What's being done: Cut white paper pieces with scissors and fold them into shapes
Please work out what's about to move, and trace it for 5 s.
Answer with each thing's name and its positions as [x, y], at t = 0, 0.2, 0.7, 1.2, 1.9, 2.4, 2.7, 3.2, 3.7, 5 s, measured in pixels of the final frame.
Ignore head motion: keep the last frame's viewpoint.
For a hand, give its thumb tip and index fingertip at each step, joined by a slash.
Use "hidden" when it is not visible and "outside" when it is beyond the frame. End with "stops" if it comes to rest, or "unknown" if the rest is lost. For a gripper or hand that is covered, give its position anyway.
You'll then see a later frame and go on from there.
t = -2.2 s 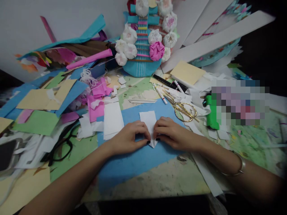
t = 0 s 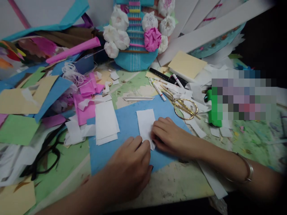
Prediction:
left hand: [152, 166]/[149, 158] [154, 167]/[151, 153] [166, 196]/[152, 153] [166, 198]/[151, 153] [166, 197]/[151, 155] [165, 200]/[153, 151] [170, 200]/[154, 150] [171, 190]/[155, 148] [178, 191]/[155, 149] [129, 149]/[138, 139]
right hand: [153, 139]/[154, 139] [153, 139]/[155, 139] [153, 139]/[154, 139] [153, 141]/[150, 143] [153, 141]/[149, 142] [153, 141]/[150, 142] [153, 140]/[150, 142] [158, 132]/[156, 130] [157, 140]/[158, 140] [171, 122]/[162, 127]

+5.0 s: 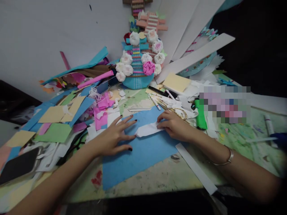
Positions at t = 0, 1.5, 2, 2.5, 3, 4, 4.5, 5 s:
left hand: [131, 147]/[138, 139] [146, 139]/[152, 139] [147, 139]/[151, 141] [149, 137]/[150, 139] [148, 139]/[149, 140] [147, 137]/[149, 138] [148, 137]/[149, 138] [149, 144]/[151, 142]
right hand: [164, 126]/[157, 130] [159, 134]/[156, 136] [158, 135]/[154, 139] [156, 135]/[153, 135] [157, 136]/[155, 138] [155, 136]/[154, 137] stops

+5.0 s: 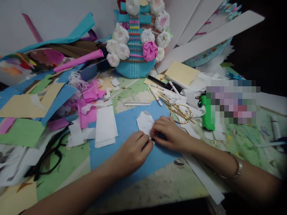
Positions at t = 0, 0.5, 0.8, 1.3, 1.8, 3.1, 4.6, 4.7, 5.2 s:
left hand: [149, 148]/[151, 145] [160, 173]/[153, 146] [161, 178]/[154, 149] [163, 179]/[157, 146] unknown
right hand: [153, 137]/[153, 138] [154, 137]/[154, 139] [153, 137]/[154, 138] [153, 137]/[154, 137] [157, 131]/[158, 131] [161, 133]/[159, 133] [156, 146]/[149, 147] [156, 146]/[149, 147] [153, 148]/[152, 149]

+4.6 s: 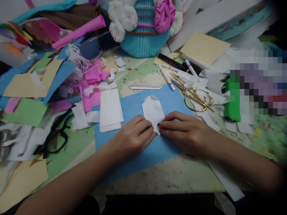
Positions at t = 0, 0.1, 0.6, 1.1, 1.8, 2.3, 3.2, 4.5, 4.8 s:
small folded white paper: [153, 114] [153, 113] [153, 113] [154, 113] [155, 115] [152, 114] [159, 121] [154, 112] [155, 114]
left hand: [154, 134]/[153, 134] [154, 133]/[153, 134] [154, 131]/[153, 134] [154, 129]/[153, 133] [149, 124]/[148, 124] [131, 110]/[139, 110] [140, 114]/[144, 114] [141, 119]/[149, 115] [142, 121]/[146, 119]
right hand: [167, 135]/[159, 134] [168, 134]/[159, 135] [163, 136]/[161, 137] [164, 137]/[159, 138] [161, 138]/[162, 139] [158, 136]/[157, 136] [176, 116]/[171, 112] [173, 109]/[169, 115] [174, 112]/[167, 117]

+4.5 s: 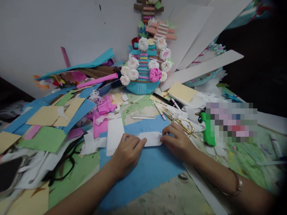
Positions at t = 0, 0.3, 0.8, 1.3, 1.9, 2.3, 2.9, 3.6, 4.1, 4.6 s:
left hand: [140, 145]/[147, 142] [141, 147]/[144, 145] [142, 145]/[143, 143] [142, 144]/[144, 145] [140, 142]/[142, 143] [139, 140]/[141, 142] [139, 140]/[141, 142] [138, 142]/[145, 140] [141, 155]/[147, 146] [152, 157]/[151, 141]
right hand: [164, 137]/[162, 141] [165, 139]/[160, 143] [167, 136]/[164, 141] [166, 137]/[163, 141] [166, 137]/[164, 139] [166, 135]/[164, 138] [165, 136]/[163, 138] [165, 137]/[159, 137] [167, 148]/[159, 140] [164, 149]/[157, 139]

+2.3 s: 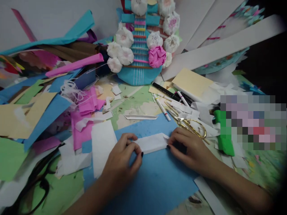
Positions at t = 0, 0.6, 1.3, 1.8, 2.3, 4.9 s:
small folded white paper: [152, 143] [151, 143] [152, 142] [153, 143] [153, 144] [156, 151]
left hand: [137, 151]/[139, 154] [137, 150]/[139, 153] [136, 154]/[144, 151] [140, 174]/[147, 157] [154, 172]/[153, 152] [171, 198]/[158, 152]
right hand: [172, 144]/[170, 148] [170, 144]/[169, 147] [171, 147]/[163, 147] [175, 163]/[163, 151] [169, 161]/[160, 148] unknown

